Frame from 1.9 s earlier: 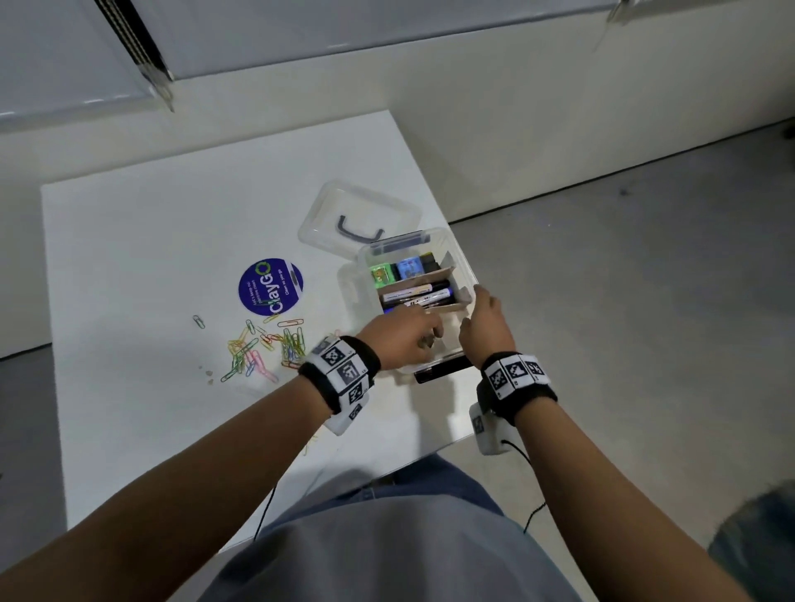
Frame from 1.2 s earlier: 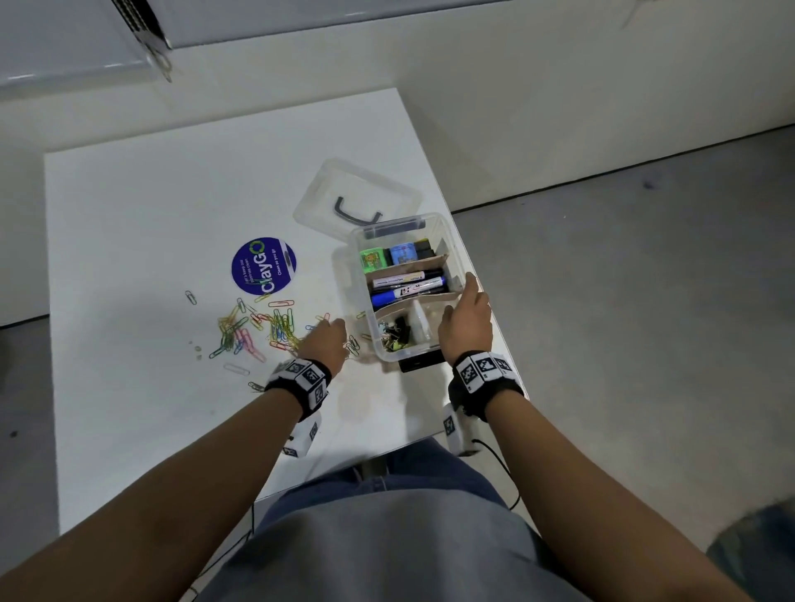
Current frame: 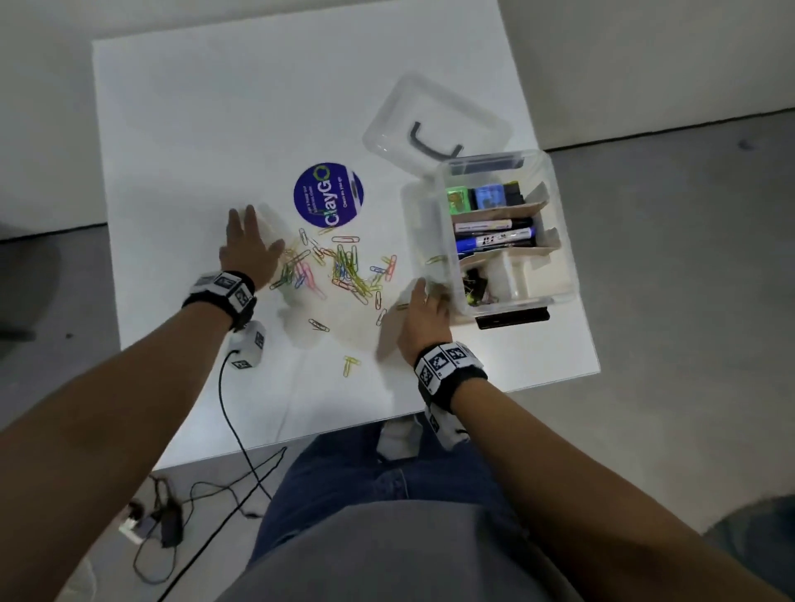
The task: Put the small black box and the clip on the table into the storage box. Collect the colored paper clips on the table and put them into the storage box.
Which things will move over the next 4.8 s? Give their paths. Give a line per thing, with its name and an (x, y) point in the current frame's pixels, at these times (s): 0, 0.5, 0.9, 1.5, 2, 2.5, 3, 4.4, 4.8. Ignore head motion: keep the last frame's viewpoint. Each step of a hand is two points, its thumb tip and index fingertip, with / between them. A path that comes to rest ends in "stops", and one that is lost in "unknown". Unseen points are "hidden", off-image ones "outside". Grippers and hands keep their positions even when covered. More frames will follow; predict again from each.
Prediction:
bunch of colored paper clips: (335, 269) (338, 267) (334, 271) (335, 264) (440, 236) (554, 268) (328, 274) (336, 268) (367, 251)
left hand: (281, 243)/(247, 211) (338, 237)/(326, 197) (311, 301)/(300, 241) (311, 272)/(317, 267) (418, 238)/(425, 235) (534, 267)/(550, 253) (386, 275)/(372, 270) (315, 279)/(317, 277) (346, 258)/(344, 252)
right hand: (411, 321)/(426, 281) (384, 281)/(401, 248) (384, 321)/(408, 265) (374, 278)/(366, 261) (459, 242)/(457, 222) (557, 278)/(547, 257) (415, 313)/(403, 297) (367, 264)/(359, 260) (398, 244)/(396, 240)

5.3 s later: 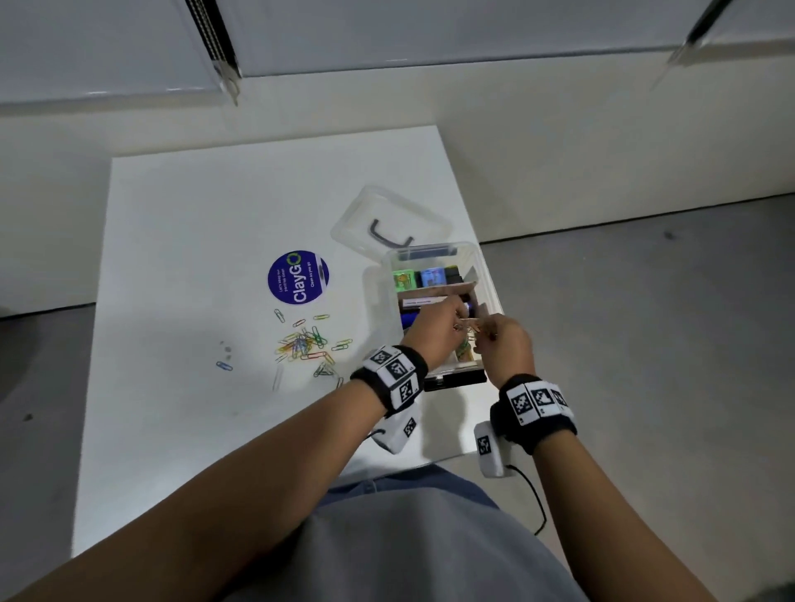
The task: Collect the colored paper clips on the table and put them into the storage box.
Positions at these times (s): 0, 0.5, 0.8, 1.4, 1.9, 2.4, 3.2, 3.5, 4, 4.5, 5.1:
bunch of colored paper clips: (470, 326) (311, 348) (311, 348) (279, 343) (298, 350) (298, 352) (420, 317) (474, 330) (313, 352) (300, 357) (306, 355)
left hand: (465, 331)/(466, 318) (336, 316)/(340, 305) (274, 386)/(258, 382) (219, 372)/(215, 368) (282, 343)/(265, 305) (291, 362)/(294, 351) (415, 322)/(415, 312) (459, 332)/(462, 331) (293, 333)/(280, 316) (295, 381)/(285, 334) (282, 354)/(289, 348)
right hand: (485, 338)/(473, 331) (393, 324)/(381, 316) (352, 389)/(350, 373) (300, 337)/(301, 310) (324, 370)/(346, 322) (336, 359)/(327, 342) (435, 315)/(437, 306) (488, 338)/(476, 323) (351, 357)/(348, 334) (320, 372)/(315, 348) (335, 343)/(331, 338)

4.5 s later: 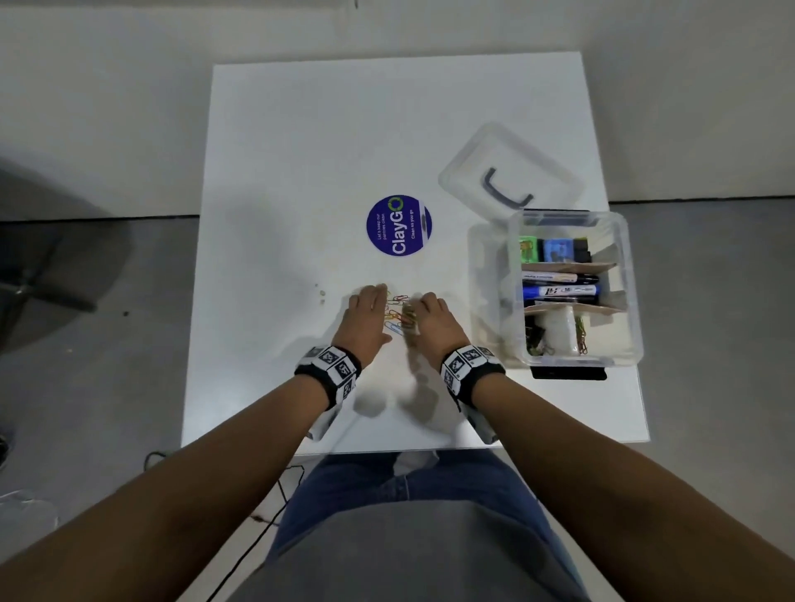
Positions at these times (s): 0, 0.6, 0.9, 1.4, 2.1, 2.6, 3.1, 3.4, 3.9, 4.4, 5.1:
bunch of colored paper clips: (399, 315) (406, 315) (416, 314) (624, 314) (424, 328) (404, 320) (401, 306) (400, 312) (410, 307) (422, 301) (600, 324)
left hand: (388, 338)/(383, 288) (378, 308)/(384, 303) (395, 298)/(395, 299) (601, 320)/(602, 324) (401, 304)/(399, 290) (371, 329)/(370, 326) (402, 337)/(386, 300) (392, 325)/(392, 308) (383, 312)/(382, 307) (402, 312)/(398, 312) (579, 303)/(588, 300)
right hand: (415, 334)/(412, 307) (437, 307)/(430, 299) (451, 298)/(444, 295) (627, 319)/(619, 313) (457, 321)/(452, 294) (444, 337)/(438, 312) (413, 314)/(416, 292) (416, 316)/(413, 303) (422, 321)/(431, 300) (444, 298)/(444, 299) (617, 320)/(613, 299)

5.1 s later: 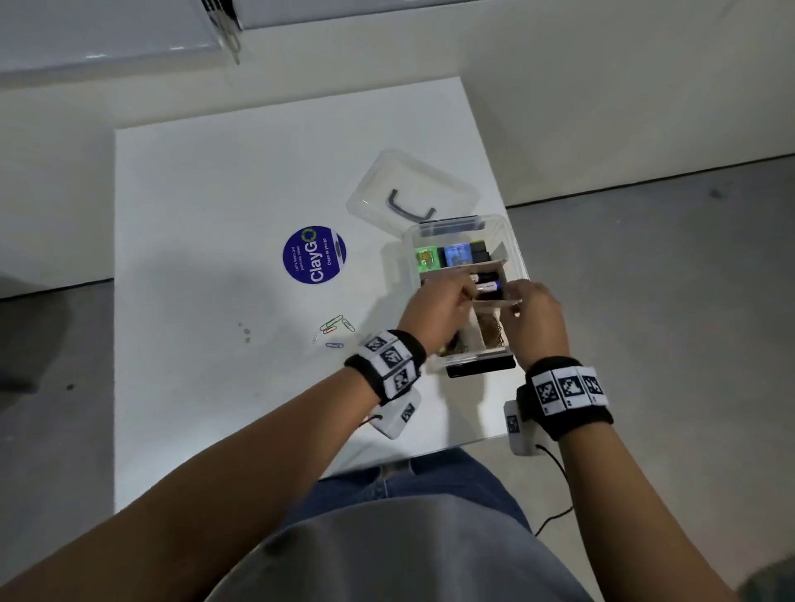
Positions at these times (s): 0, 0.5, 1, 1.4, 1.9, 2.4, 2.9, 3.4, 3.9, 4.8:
clear plastic storage box: (470, 288) (470, 288) (470, 288) (470, 288) (470, 288) (470, 288) (470, 288) (470, 288) (470, 288) (362, 317)
bunch of colored paper clips: (492, 317) (333, 329) (332, 321) (329, 319) (334, 321) (331, 325) (315, 319) (371, 307) (371, 285) (371, 285)
left hand: (468, 301)/(475, 297) (314, 340)/(307, 333) (313, 320)/(320, 312) (317, 316)/(327, 305) (326, 322)/(327, 318) (307, 319)/(323, 309) (311, 322)/(316, 312) (367, 311)/(361, 313) (498, 307)/(511, 303) (342, 255)/(353, 255)
right hand: (507, 310)/(502, 292) (357, 339)/(359, 326) (355, 321)/(354, 310) (334, 334)/(340, 324) (354, 331)/(352, 324) (377, 329)/(365, 326) (361, 335)/(360, 320) (401, 319)/(389, 303) (537, 311)/(523, 288) (394, 259)/(398, 267)

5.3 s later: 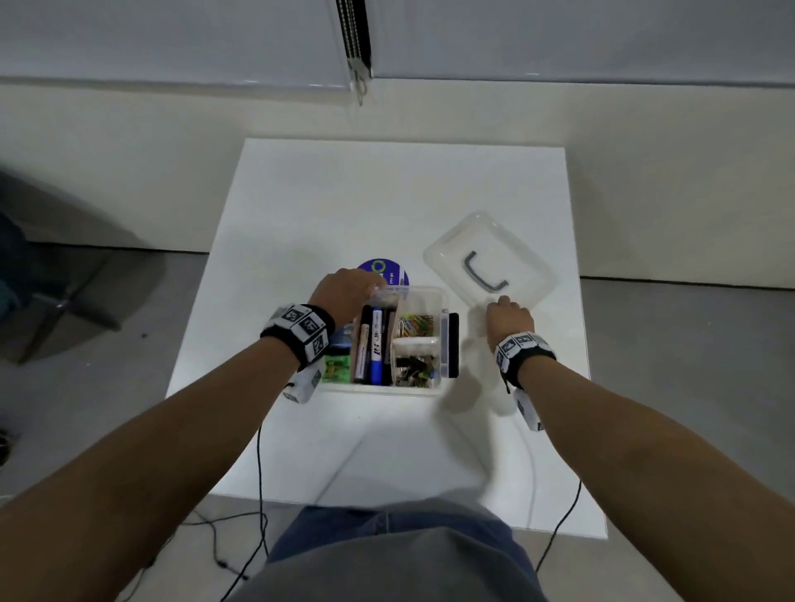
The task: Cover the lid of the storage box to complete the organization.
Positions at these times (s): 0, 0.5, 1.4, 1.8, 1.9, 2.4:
clear plastic storage box: (383, 340) (379, 345) (367, 350) (369, 342) (368, 341) (380, 353)
clear lid with black handle: (489, 264) (475, 230) (381, 324) (382, 320) (381, 319) (392, 328)
left hand: (373, 294)/(380, 287) (377, 252)/(360, 218) (317, 302)/(305, 302) (327, 297)/(303, 307) (335, 299)/(309, 305) (337, 304)/(317, 303)
right hand: (499, 325)/(495, 313) (511, 226)/(512, 218) (418, 308)/(445, 276) (415, 306)/(455, 311) (407, 310)/(445, 310) (442, 340)/(461, 330)

